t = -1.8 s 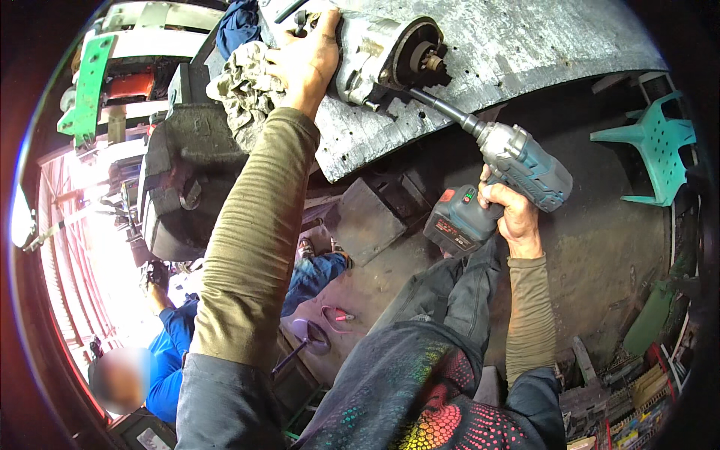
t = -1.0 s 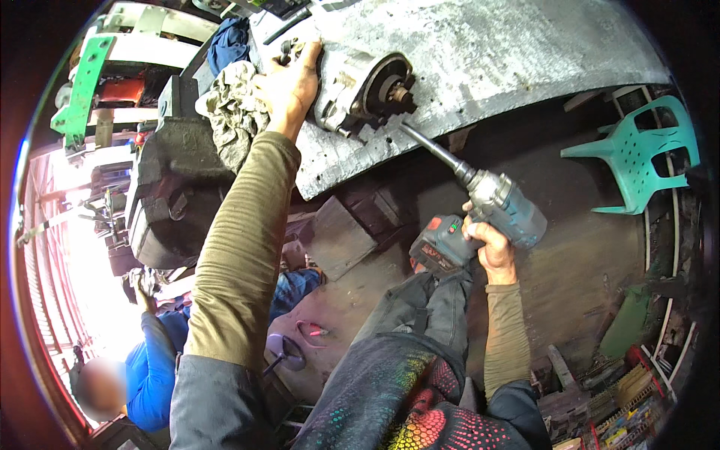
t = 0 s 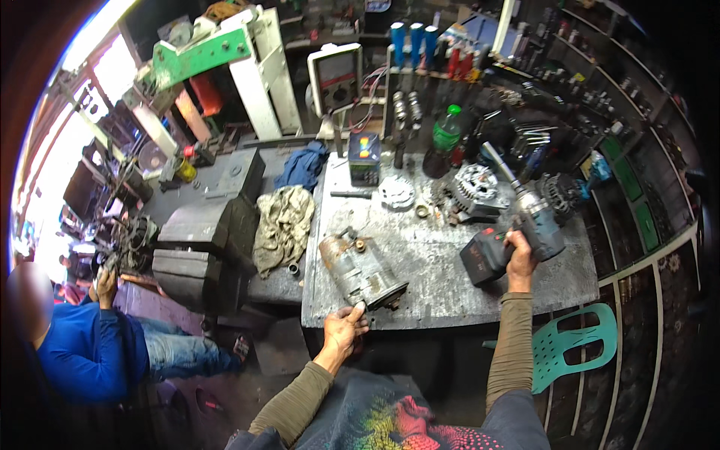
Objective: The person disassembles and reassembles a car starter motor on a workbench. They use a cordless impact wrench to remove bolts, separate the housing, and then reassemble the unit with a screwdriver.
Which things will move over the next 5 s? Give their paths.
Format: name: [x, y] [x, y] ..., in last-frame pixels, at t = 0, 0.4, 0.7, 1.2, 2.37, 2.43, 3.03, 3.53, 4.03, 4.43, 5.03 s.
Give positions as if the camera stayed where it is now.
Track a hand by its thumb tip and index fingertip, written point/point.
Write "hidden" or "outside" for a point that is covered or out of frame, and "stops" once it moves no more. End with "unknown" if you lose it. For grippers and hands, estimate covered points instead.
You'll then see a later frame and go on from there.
starter motor aluminium housing: [375, 279] [375, 279] [375, 279] [375, 279] [375, 279] [375, 279] [375, 279] [375, 279] [374, 282] [370, 265] [365, 257]
cylindrical starter motor body with brush holder: [340, 256] [340, 256] [340, 256] [340, 256] [340, 256] [340, 256] [340, 256] [340, 256] [344, 262] [342, 286] [346, 289]
long through bolt: hidden hidden [372, 325] [328, 285] [349, 210] stops
long through bolt: hidden hidden hidden [373, 316] [372, 216] [371, 216] [355, 217] stops
left hand: [361, 303]/[362, 309] [361, 311]/[365, 315] [369, 331]/[370, 335] [333, 300]/[333, 303] [340, 220]/[342, 216] [339, 217]/[341, 213] [344, 216]/[347, 207] [320, 223]/[315, 211] [354, 243]/[349, 248] [333, 271]/[329, 275] [302, 274]/[291, 254]
right hand: [512, 231]/[512, 230] [522, 256]/[527, 244] [399, 334]/[392, 334] [371, 316]/[374, 316] [390, 232]/[392, 227] [386, 228]/[388, 222] [366, 226]/[369, 216] [402, 250]/[408, 240] [419, 294]/[411, 303] [400, 234]/[399, 246] [416, 237]/[417, 253]

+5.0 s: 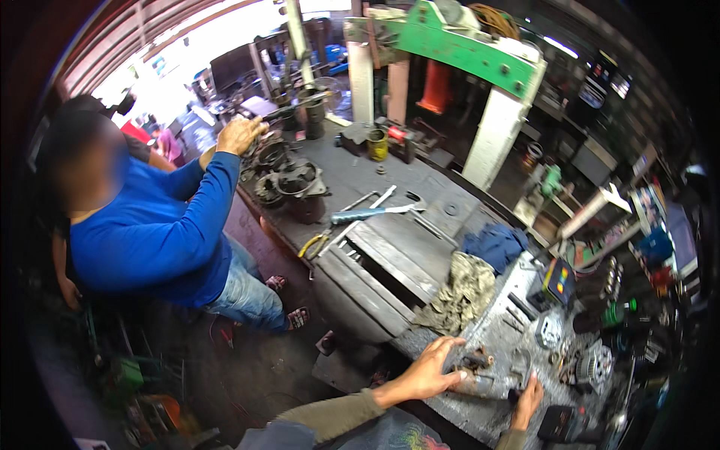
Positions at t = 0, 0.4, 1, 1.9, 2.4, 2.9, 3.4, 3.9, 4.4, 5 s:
cylindrical starter motor body with brush holder: [466, 382] [461, 379] [461, 379] [461, 379] [450, 374] [451, 379] [449, 381] [451, 386] [430, 397] [438, 405]
blue-handled claw hammer: [380, 210] [384, 214] [387, 209] [501, 340] [452, 409] [469, 397] [465, 403] [499, 427] [509, 423] [513, 424]
left hand: [466, 371]/[463, 342] [329, 221]/[328, 213] [353, 212]/[351, 207] [480, 419]/[482, 394] [443, 388]/[463, 357] [444, 398]/[458, 377] [441, 398]/[457, 372] [433, 403]/[450, 370] [419, 418]/[431, 376] [432, 425]/[445, 386]
right hand: [535, 372]/[523, 381] [536, 394]/[535, 394] [527, 419]/[528, 421] [517, 357]/[514, 360] [461, 421]/[472, 420] [463, 412]/[474, 416] [470, 412]/[480, 416] [496, 427]/[500, 432] [502, 418]/[514, 412] [471, 425]/[482, 414]

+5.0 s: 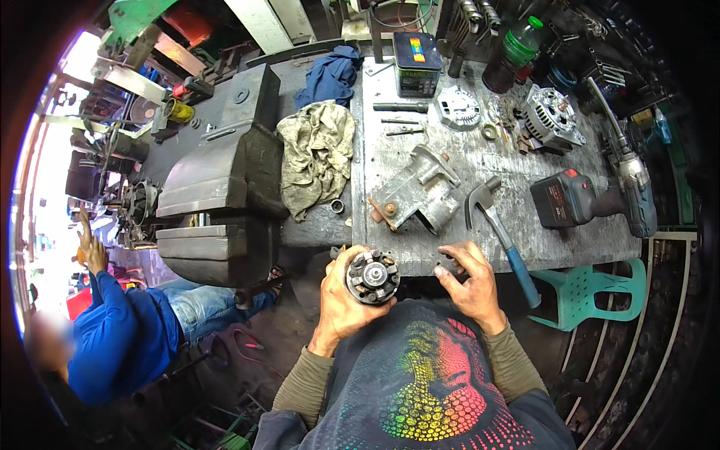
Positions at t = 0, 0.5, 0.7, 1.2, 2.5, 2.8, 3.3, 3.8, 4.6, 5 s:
cylindrical starter motor body with brush holder: [372, 278] [374, 290] [379, 292] [387, 283] [361, 291] [362, 289] [367, 291] [368, 287] [387, 297] [391, 303]
left hand: [392, 301]/[366, 252] [398, 312]/[377, 259] [401, 315]/[381, 260] [403, 316]/[386, 260] [342, 322]/[382, 263] [336, 322]/[383, 267] [344, 327]/[390, 272] [352, 320]/[390, 263] [391, 324]/[403, 264] [402, 325]/[405, 267]
right hand: [439, 271]/[443, 251] [428, 287]/[432, 263] [429, 286]/[435, 261] [430, 283]/[436, 259] [436, 281]/[442, 260] [439, 281]/[445, 260] [443, 281]/[450, 260] [445, 282]/[452, 260] [420, 315]/[422, 290] [424, 324]/[423, 305]

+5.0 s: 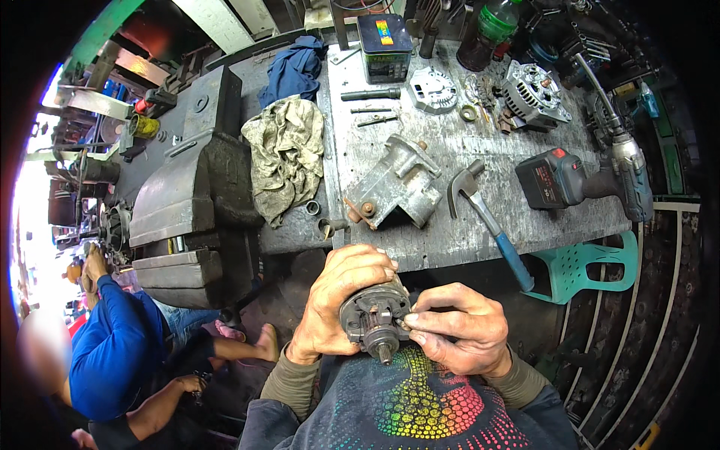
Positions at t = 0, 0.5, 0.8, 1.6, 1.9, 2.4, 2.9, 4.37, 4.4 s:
starter motor aluminium housing: [395, 186] [395, 186] [395, 186] [395, 186] [395, 186] [400, 188] [414, 193] [420, 189] [420, 189]
cylindrical starter motor body with brush holder: [377, 316] [388, 304] [338, 260] [346, 141] [347, 147] [346, 149] [346, 149] [344, 210] [345, 210]
left hand: [392, 334]/[389, 274] [387, 316]/[392, 264] [370, 293]/[342, 222] [377, 170]/[347, 124] [375, 170]/[341, 129] [385, 235]/[343, 197] [424, 240]/[365, 221] [371, 223]/[333, 189] [372, 224]/[333, 186]
right hand: [414, 333]/[411, 317] [420, 306]/[419, 295] [440, 266]/[436, 255] [428, 259]/[439, 240] [430, 246]/[439, 226] outside unknown

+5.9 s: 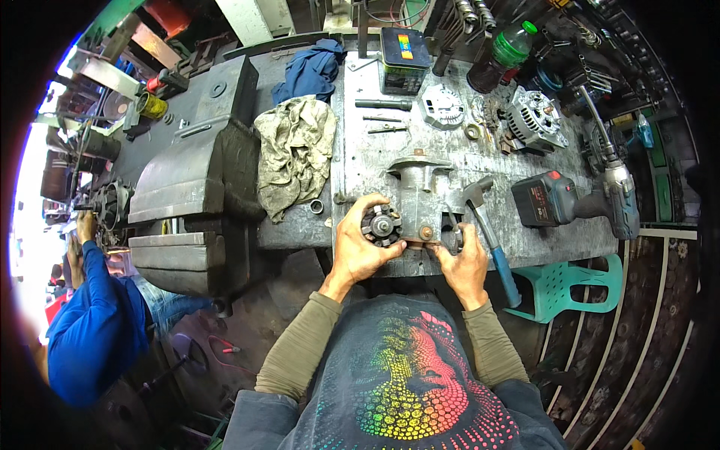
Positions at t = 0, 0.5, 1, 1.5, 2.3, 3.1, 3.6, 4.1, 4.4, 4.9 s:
blue-handled screwdriver: [457, 234] [419, 274] [414, 268] [409, 261] [411, 264] [382, 302] stops
left hand: [403, 244]/[385, 204] [393, 255]/[387, 197] [394, 258]/[379, 197] [390, 253]/[374, 196] [390, 260]/[381, 197] [382, 254]/[383, 198] [376, 252]/[384, 199] [376, 252]/[383, 199] [375, 252]/[384, 199] [384, 256]/[382, 200]
right hand: [437, 247]/[457, 226] [419, 281]/[417, 260] [413, 275]/[412, 258] [414, 273]/[413, 258] [411, 270]/[409, 257] [399, 262]/[400, 241] [389, 256]/[392, 242] [392, 256]/[394, 241] [394, 261]/[403, 252] [402, 259]/[406, 241]

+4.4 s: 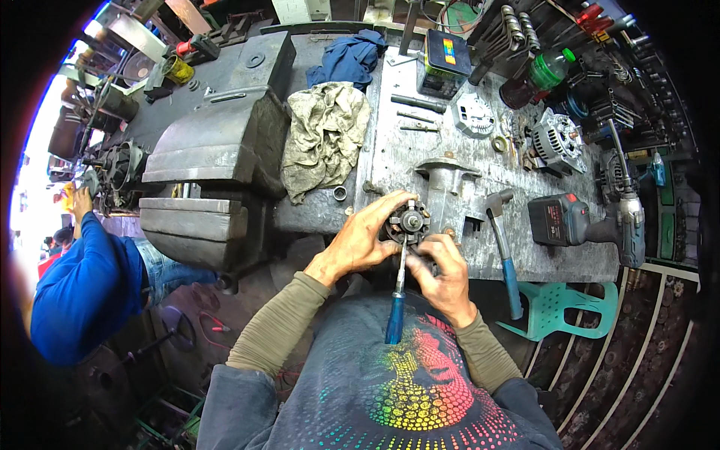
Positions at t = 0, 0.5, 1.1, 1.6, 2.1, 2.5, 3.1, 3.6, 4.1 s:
cylindrical starter motor body with brush holder: [408, 223] [405, 221] [405, 220] [402, 222] [393, 220] [393, 221] [397, 221] [405, 222] [404, 222]
blue-handled screwdriver: [398, 295] [397, 295] [400, 295] [444, 301] [451, 290] [454, 282] [438, 278] [435, 268] [437, 267]
left hand: [394, 246]/[411, 195] [403, 252]/[409, 195] [397, 248]/[408, 194] [404, 245]/[402, 194] [398, 243]/[393, 193] [394, 246]/[396, 193] [408, 247]/[391, 190] [413, 254]/[403, 197] [420, 253]/[401, 197]
right hand: [413, 257]/[423, 250] [419, 257]/[425, 240] [418, 264]/[419, 248] [439, 312]/[437, 300] [447, 301]/[443, 290] [450, 290]/[445, 280] [436, 287]/[432, 264] [434, 275]/[432, 255] [437, 274]/[433, 254]

